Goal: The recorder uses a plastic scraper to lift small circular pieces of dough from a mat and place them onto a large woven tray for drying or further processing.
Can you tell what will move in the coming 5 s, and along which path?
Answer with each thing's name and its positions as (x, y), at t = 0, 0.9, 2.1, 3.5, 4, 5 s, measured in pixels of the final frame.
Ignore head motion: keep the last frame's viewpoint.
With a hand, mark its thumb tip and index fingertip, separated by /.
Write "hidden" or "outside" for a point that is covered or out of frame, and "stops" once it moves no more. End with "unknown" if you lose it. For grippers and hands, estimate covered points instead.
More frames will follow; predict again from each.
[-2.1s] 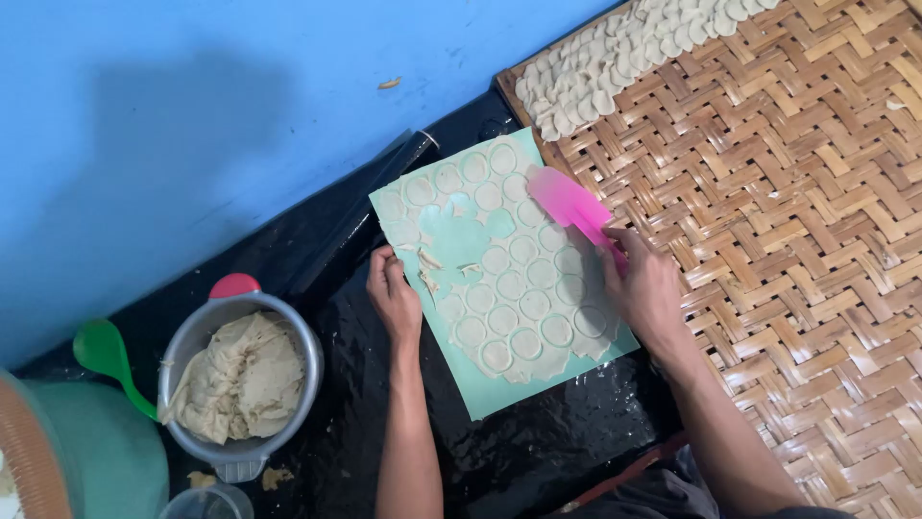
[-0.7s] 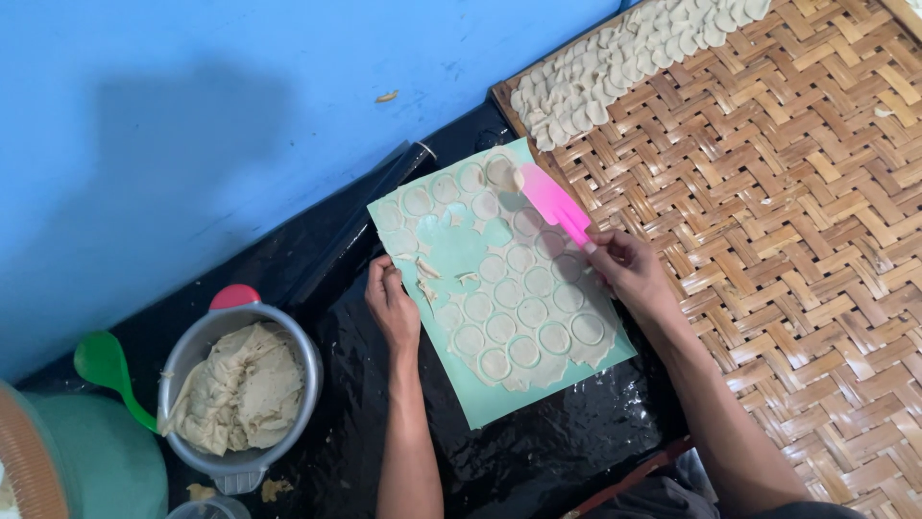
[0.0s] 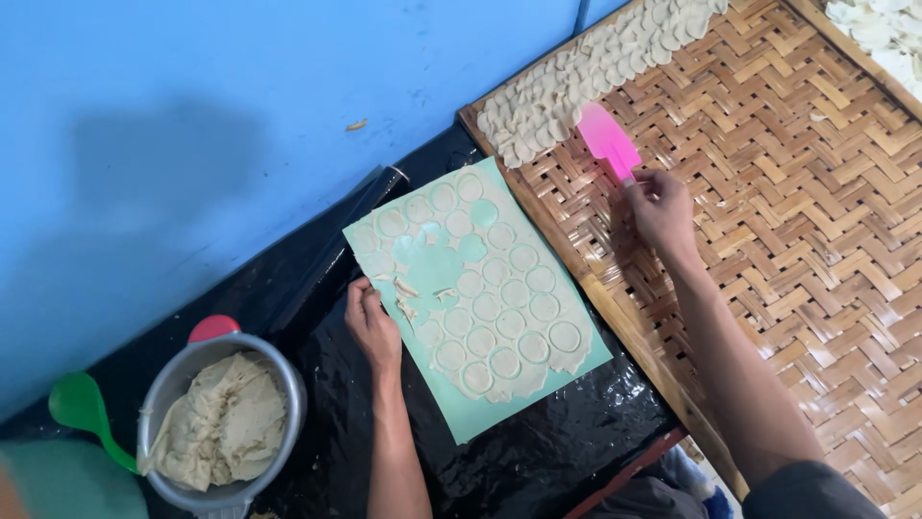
pink plastic scraper: (611, 146) (628, 173) (526, 246) (571, 208) (615, 148) (544, 219)
round dough piece: (458, 223) (458, 223) (458, 223) (536, 184) (581, 123) hidden
right hand: (628, 182)/(634, 179) (651, 221)/(655, 206) (559, 291)/(563, 272) (595, 252)/(599, 245) (631, 189)/(638, 180) (568, 262)/(577, 245)

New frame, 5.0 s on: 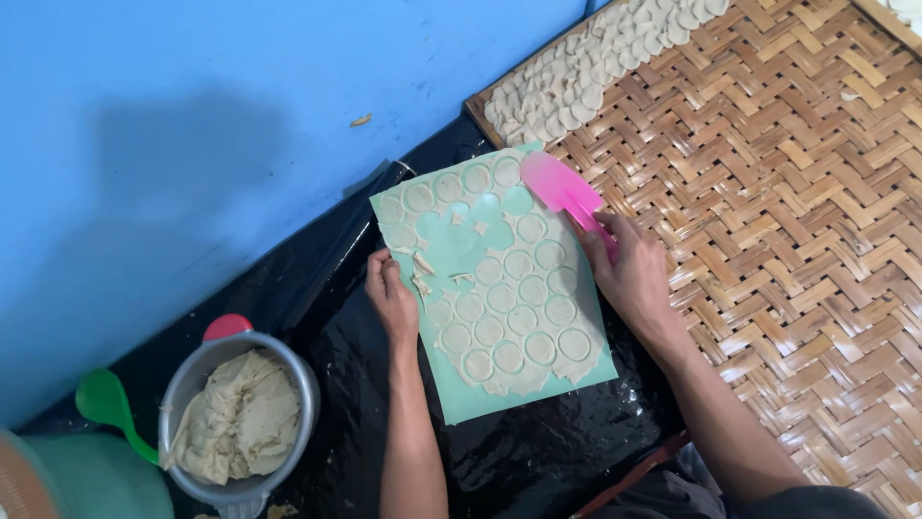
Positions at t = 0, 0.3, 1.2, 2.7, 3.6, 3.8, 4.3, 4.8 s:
pink plastic scraper: (566, 192) (563, 194) (550, 194) (659, 127) (649, 223) (649, 220) (644, 199) (596, 209)
green mat with cut dough sheet: (493, 280) (492, 281) (493, 280) (492, 281) (529, 309) (531, 306) (534, 285) (538, 289)
round dough piece: (507, 172) (507, 172) (506, 171) (628, 86) hidden hidden hidden hidden
left hand: (391, 263)/(397, 252) (391, 263)/(396, 253) (390, 262)/(398, 253) (394, 262)/(400, 252) (437, 284)/(443, 242) (444, 278)/(455, 260) (448, 261)/(455, 247) (449, 268)/(456, 252)
right hand: (590, 235)/(599, 218) (587, 235)/(596, 221) (581, 238)/(582, 223) (678, 176)/(684, 162) (657, 274)/(667, 263) (656, 270)/(667, 260) (659, 254)/(671, 238) (622, 255)/(629, 239)

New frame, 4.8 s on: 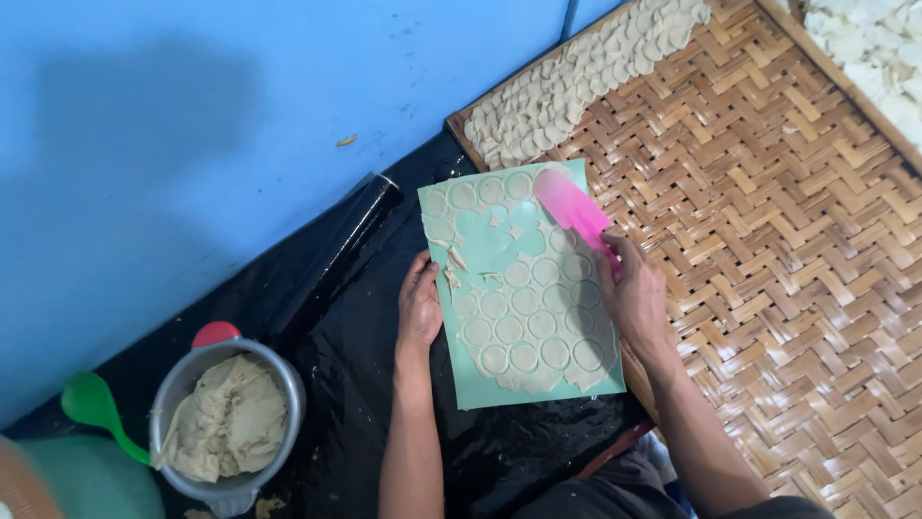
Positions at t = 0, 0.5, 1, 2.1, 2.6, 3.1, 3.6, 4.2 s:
pink plastic scraper: (575, 211) (556, 208) (609, 156) (609, 172) (618, 249) (607, 250) (592, 241) (641, 117)
round dough piece: (520, 186) (526, 184) (586, 129) hidden hidden hidden hidden hidden
round dough piece: (562, 241) (562, 241) (562, 241) (562, 241) (562, 241) (588, 241) (574, 230) (624, 89)
right hand: (598, 254)/(605, 240) (581, 250)/(586, 237) (625, 202)/(628, 199) (633, 222)/(639, 207) (644, 294)/(652, 285) (630, 292)/(641, 282) (624, 286)/(618, 280) (650, 159)/(654, 157)

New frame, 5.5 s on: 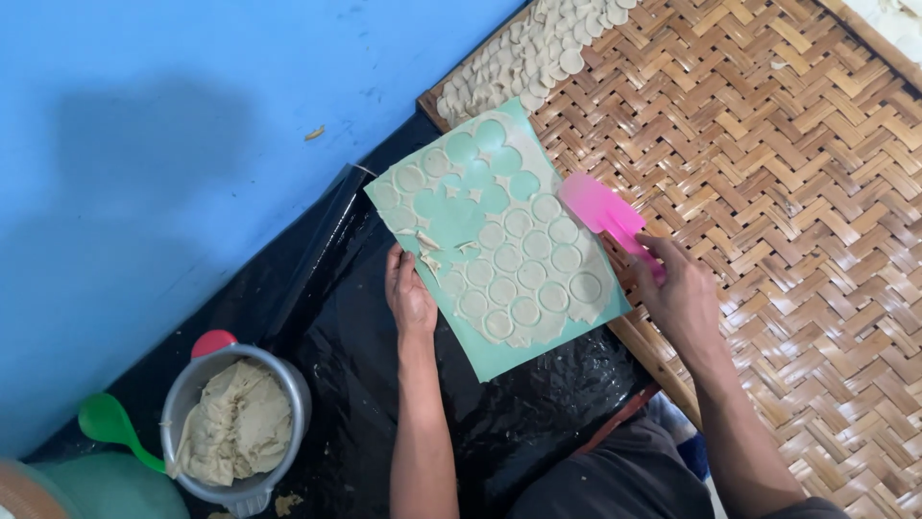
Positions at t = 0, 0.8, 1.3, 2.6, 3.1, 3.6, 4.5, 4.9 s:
pink plastic scraper: (605, 212) (596, 219) (586, 220) (628, 68) (607, 169) (618, 229) (608, 231) (606, 230)
round dough piece: (546, 208) (550, 210) (549, 209) (606, 35) hidden hidden hidden hidden
right hand: (636, 261)/(641, 240) (627, 260)/(633, 245) (617, 261)/(622, 246) (642, 107)/(650, 96) (639, 216)/(643, 199) (648, 269)/(654, 253) (646, 271)/(651, 256) (645, 271)/(647, 259)

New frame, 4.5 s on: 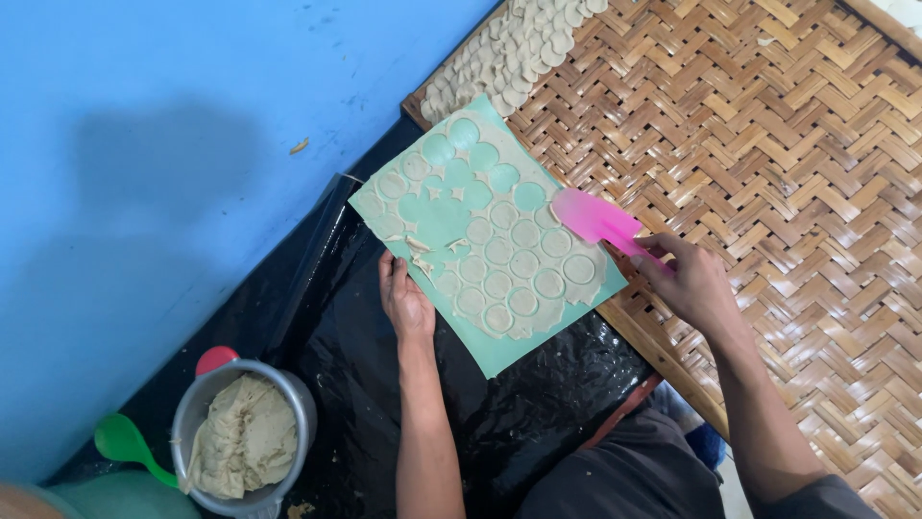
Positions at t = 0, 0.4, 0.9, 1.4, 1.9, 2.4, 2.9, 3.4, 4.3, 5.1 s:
pink plastic scraper: (598, 222) (595, 221) (603, 216) (586, 225) (618, 68) (617, 43) (581, 170) (579, 230) (563, 241) (626, 42)
round dough piece: (549, 215) (549, 214) (549, 214) (543, 213) (584, 43) (589, 8) hidden hidden hidden hidden
round dough piece: (526, 234) (526, 234) (526, 234) (526, 234) (526, 234) (526, 234) (526, 234) (526, 234) (522, 239) (591, 19)
right hand: (638, 259)/(643, 243) (637, 259)/(639, 246) (638, 255)/(644, 241) (634, 256)/(630, 248) (635, 110)/(641, 102) (634, 85)/(644, 72) (617, 206)/(622, 192) (620, 264)/(622, 248) (609, 265)/(611, 257) (639, 88)/(649, 80)

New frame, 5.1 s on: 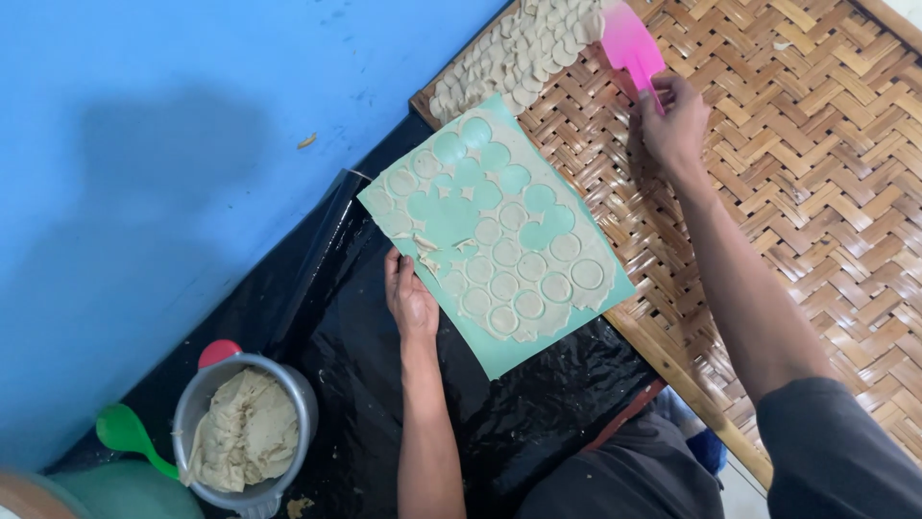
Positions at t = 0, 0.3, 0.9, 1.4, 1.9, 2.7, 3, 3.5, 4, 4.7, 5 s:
pink plastic scraper: (632, 46) (632, 39) (610, 154) (585, 226) (587, 245) (575, 245) (571, 238) (589, 238) (573, 245) (643, 54) (640, 34)
green mat with cut dough sheet: (496, 239) (496, 239) (493, 238) (467, 228) (459, 224) (460, 221) stops
round dough piece: (565, 247) (565, 247) (565, 247) (565, 247) (565, 247) (530, 236) (533, 236) (533, 236) (528, 238) (610, 26) (606, 7)
left hand: (406, 257)/(407, 240) (407, 257)/(407, 240) (397, 261)/(402, 230) (399, 266)/(391, 232) (392, 265)/(383, 234) (393, 265)/(383, 235) (393, 266)/(383, 235) (393, 264)/(383, 233) (393, 264)/(385, 233) stops
right hand: (644, 92)/(654, 84) (643, 82)/(652, 74) (635, 201)/(641, 182) (621, 267)/(623, 246) (621, 288)/(626, 267) (617, 278)/(618, 263) (617, 271)/(614, 266) (623, 268)/(632, 255) (617, 268)/(618, 260) (657, 105)/(665, 95) (652, 75)/(664, 67)

